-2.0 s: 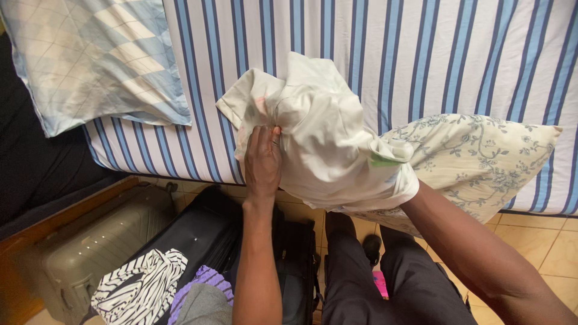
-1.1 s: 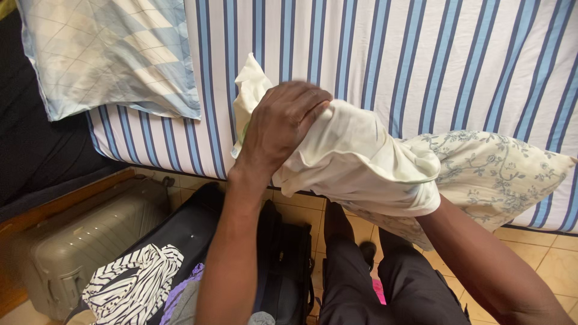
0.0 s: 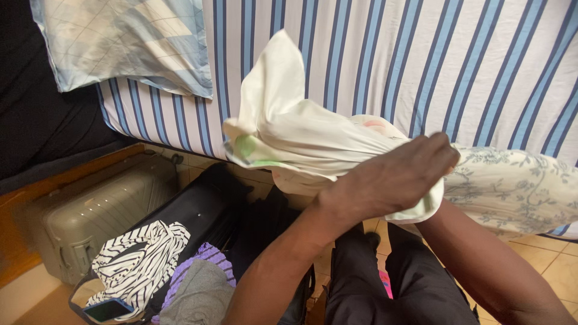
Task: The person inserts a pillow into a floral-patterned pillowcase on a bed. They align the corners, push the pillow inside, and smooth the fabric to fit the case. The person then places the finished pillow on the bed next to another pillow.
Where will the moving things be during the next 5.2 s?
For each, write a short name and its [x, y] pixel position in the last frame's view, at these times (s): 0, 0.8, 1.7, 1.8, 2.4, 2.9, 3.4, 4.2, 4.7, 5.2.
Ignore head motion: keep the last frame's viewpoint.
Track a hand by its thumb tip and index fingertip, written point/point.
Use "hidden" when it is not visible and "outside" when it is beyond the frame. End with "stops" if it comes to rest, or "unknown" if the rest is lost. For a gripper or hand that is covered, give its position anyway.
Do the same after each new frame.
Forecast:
white pillowcase with pink and green flowers: [316, 140] [309, 126] [398, 130] [363, 129] [316, 99] [335, 114] [348, 120] [351, 114] [353, 109] [351, 115]
cream pillow with grey-blue vine print: [501, 185] [501, 177] [525, 163] [463, 191] [450, 163] [473, 152] [447, 162] [446, 183] [451, 168] [454, 167]
left hand: [436, 168]/[447, 153] [383, 142]/[396, 130] [297, 152]/[303, 149] [291, 149]/[295, 147] [331, 170]/[319, 167] [394, 194]/[395, 180] [330, 168]/[331, 167] [343, 154]/[346, 152] [314, 138]/[310, 144] [302, 127]/[300, 131]
right hand: [345, 164]/[347, 139] [353, 168]/[353, 140] [409, 144]/[413, 105] [412, 131]/[419, 89] [367, 171]/[365, 139] [347, 171]/[339, 157] [348, 136]/[343, 117] [350, 131]/[347, 113] [351, 136]/[348, 118] [348, 139]/[345, 121]

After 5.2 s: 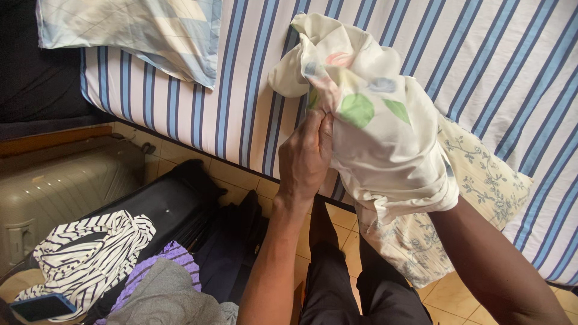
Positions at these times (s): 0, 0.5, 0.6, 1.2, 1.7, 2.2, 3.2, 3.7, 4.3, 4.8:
white pillowcase with pink and green flowers: [375, 117] [375, 118] [369, 114] [353, 138] [350, 142] [306, 154] [325, 141] [331, 99] [333, 107] [330, 133]
cream pillow with grey-blue vine print: [465, 185] [470, 189] [469, 184] [457, 178] [461, 179] [445, 179] [430, 184] [436, 179] [441, 180] [446, 193]
left hand: [331, 119]/[325, 123] [379, 159]/[373, 163] [429, 204]/[412, 197] [348, 145]/[344, 142] [352, 166]/[354, 163] [383, 184]/[383, 164] [279, 116]/[279, 117] [267, 87]/[259, 89] [330, 175]/[323, 174] [386, 238]/[377, 223]
right hand: [363, 143]/[360, 126] [355, 144]/[353, 128] [355, 151]/[353, 134] [373, 210]/[356, 201] [366, 210]/[353, 201] [319, 184]/[316, 168] [408, 121]/[406, 121] [446, 105]/[458, 81] [356, 213]/[358, 194] [389, 199]/[393, 182]

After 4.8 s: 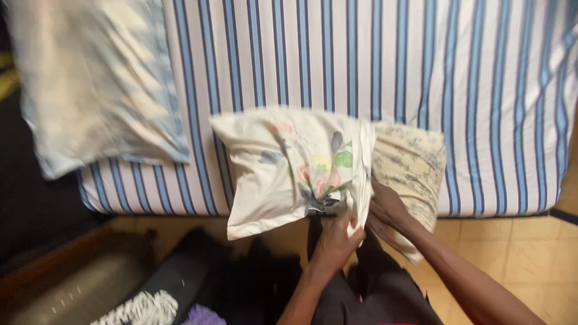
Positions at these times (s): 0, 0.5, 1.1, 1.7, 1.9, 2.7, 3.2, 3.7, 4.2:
white pillowcase with pink and green flowers: [294, 162] [285, 188] [321, 210] [423, 324] outside outside outside outside outside
cream pillow with grey-blue vine print: [397, 176] [374, 312] [366, 262] [459, 191] [470, 228] outside outside outside outside
left hand: [358, 226]/[349, 218] [281, 265]/[279, 242] [250, 268]/[249, 255] [302, 288]/[310, 254] [333, 255]/[347, 245] outside/[508, 234] outside outside outside
right hand: [358, 196]/[359, 182] [427, 252]/[397, 240] [503, 274]/[472, 242] [530, 251]/[509, 226] [574, 273]/[532, 248] outside outside outside outside

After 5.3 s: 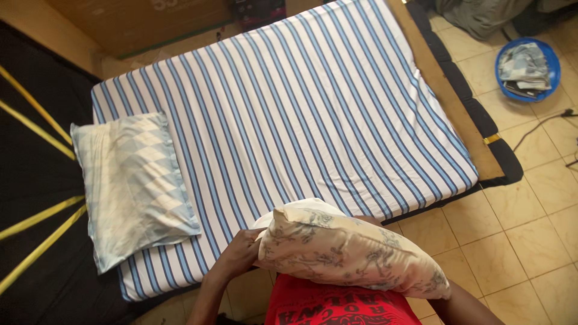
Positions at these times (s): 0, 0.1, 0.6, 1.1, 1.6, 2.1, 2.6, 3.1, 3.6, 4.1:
white pillowcase with pink and green flowers: [298, 207] [306, 209] [304, 248] [223, 214] [293, 223] [358, 232] [359, 144] [372, 138] [346, 149] [333, 216]
cream pillow with grey-blue vine print: [348, 253] [351, 254] [319, 172] [303, 155] [315, 200] [308, 192] [300, 182] [311, 193] [318, 235] [229, 193]
left hand: [268, 235]/[276, 234] [264, 238]/[268, 236] [239, 206]/[250, 201] [210, 188]/[216, 187] [220, 210]/[225, 208] [223, 206]/[229, 200] [209, 180]/[204, 169] [216, 196]/[212, 181] [300, 251]/[260, 224] [307, 243]/[255, 209]
right hand: [352, 250]/[350, 245] [363, 263]/[361, 262] [382, 194]/[373, 200] [377, 147]/[374, 150] [352, 185]/[350, 183] [368, 172]/[364, 164] [382, 147]/[379, 139] [384, 145]/[370, 143] [364, 148]/[346, 153] [295, 170]/[282, 165]

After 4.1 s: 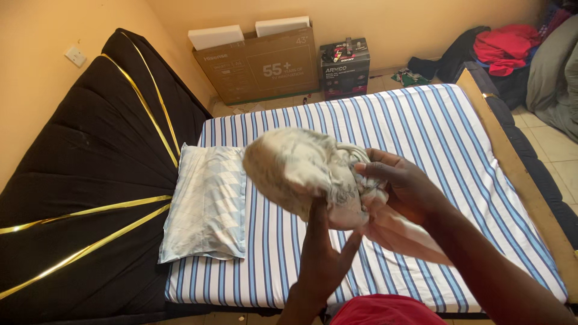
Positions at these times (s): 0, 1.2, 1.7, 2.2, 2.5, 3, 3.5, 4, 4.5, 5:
white pillowcase with pink and green flowers: [388, 217] [404, 251] [351, 265] [377, 234] [388, 246] [388, 251] [429, 269] [400, 268] [415, 278] [434, 257]
cream pillow with grey-blue vine print: [303, 176] [349, 165] [283, 212] [306, 205] [313, 219] [348, 203] [445, 222] [418, 233] [434, 247] [472, 243]
left hand: [360, 234]/[322, 193] [377, 238]/[380, 218] [383, 232]/[372, 234] [355, 234]/[356, 231] [380, 246]/[371, 241] [306, 218]/[297, 230] [381, 258]/[368, 257] [361, 230]/[346, 234] [401, 263]/[405, 231] [453, 252]/[469, 246]
right hand: [363, 168]/[349, 165] [387, 196]/[372, 200] [366, 244]/[367, 228] [388, 242]/[384, 227] [378, 226]/[371, 229] [415, 237]/[409, 233] [380, 244]/[365, 216] [378, 257]/[368, 249] [449, 281]/[445, 288] [510, 254]/[513, 267]

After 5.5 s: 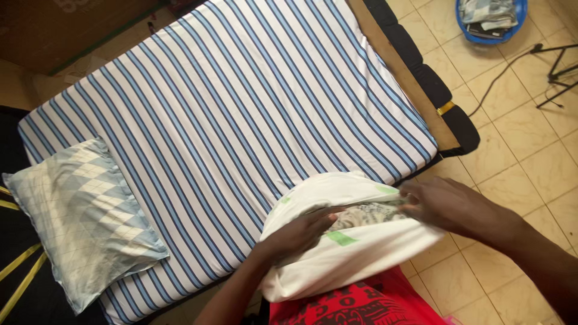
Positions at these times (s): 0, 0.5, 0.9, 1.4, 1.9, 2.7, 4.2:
white pillowcase with pink and green flowers: [343, 244] [331, 224] [321, 228] [313, 230] [275, 223] [306, 216] [127, 229]
cream pillow with grey-blue vine print: [363, 216] [339, 204] [325, 203] [341, 199] hidden hidden hidden
left hand: [323, 229]/[332, 218] [274, 243]/[267, 238] [254, 287]/[246, 277] [164, 281]/[176, 295] [131, 255]/[156, 268] [283, 250]/[283, 261] [128, 284]/[117, 293]
right hand: [396, 215]/[396, 201] [405, 180]/[406, 170] [403, 174]/[397, 169] [426, 168]/[426, 156] [371, 155]/[357, 141] [357, 188]/[357, 197] [159, 244]/[170, 219]

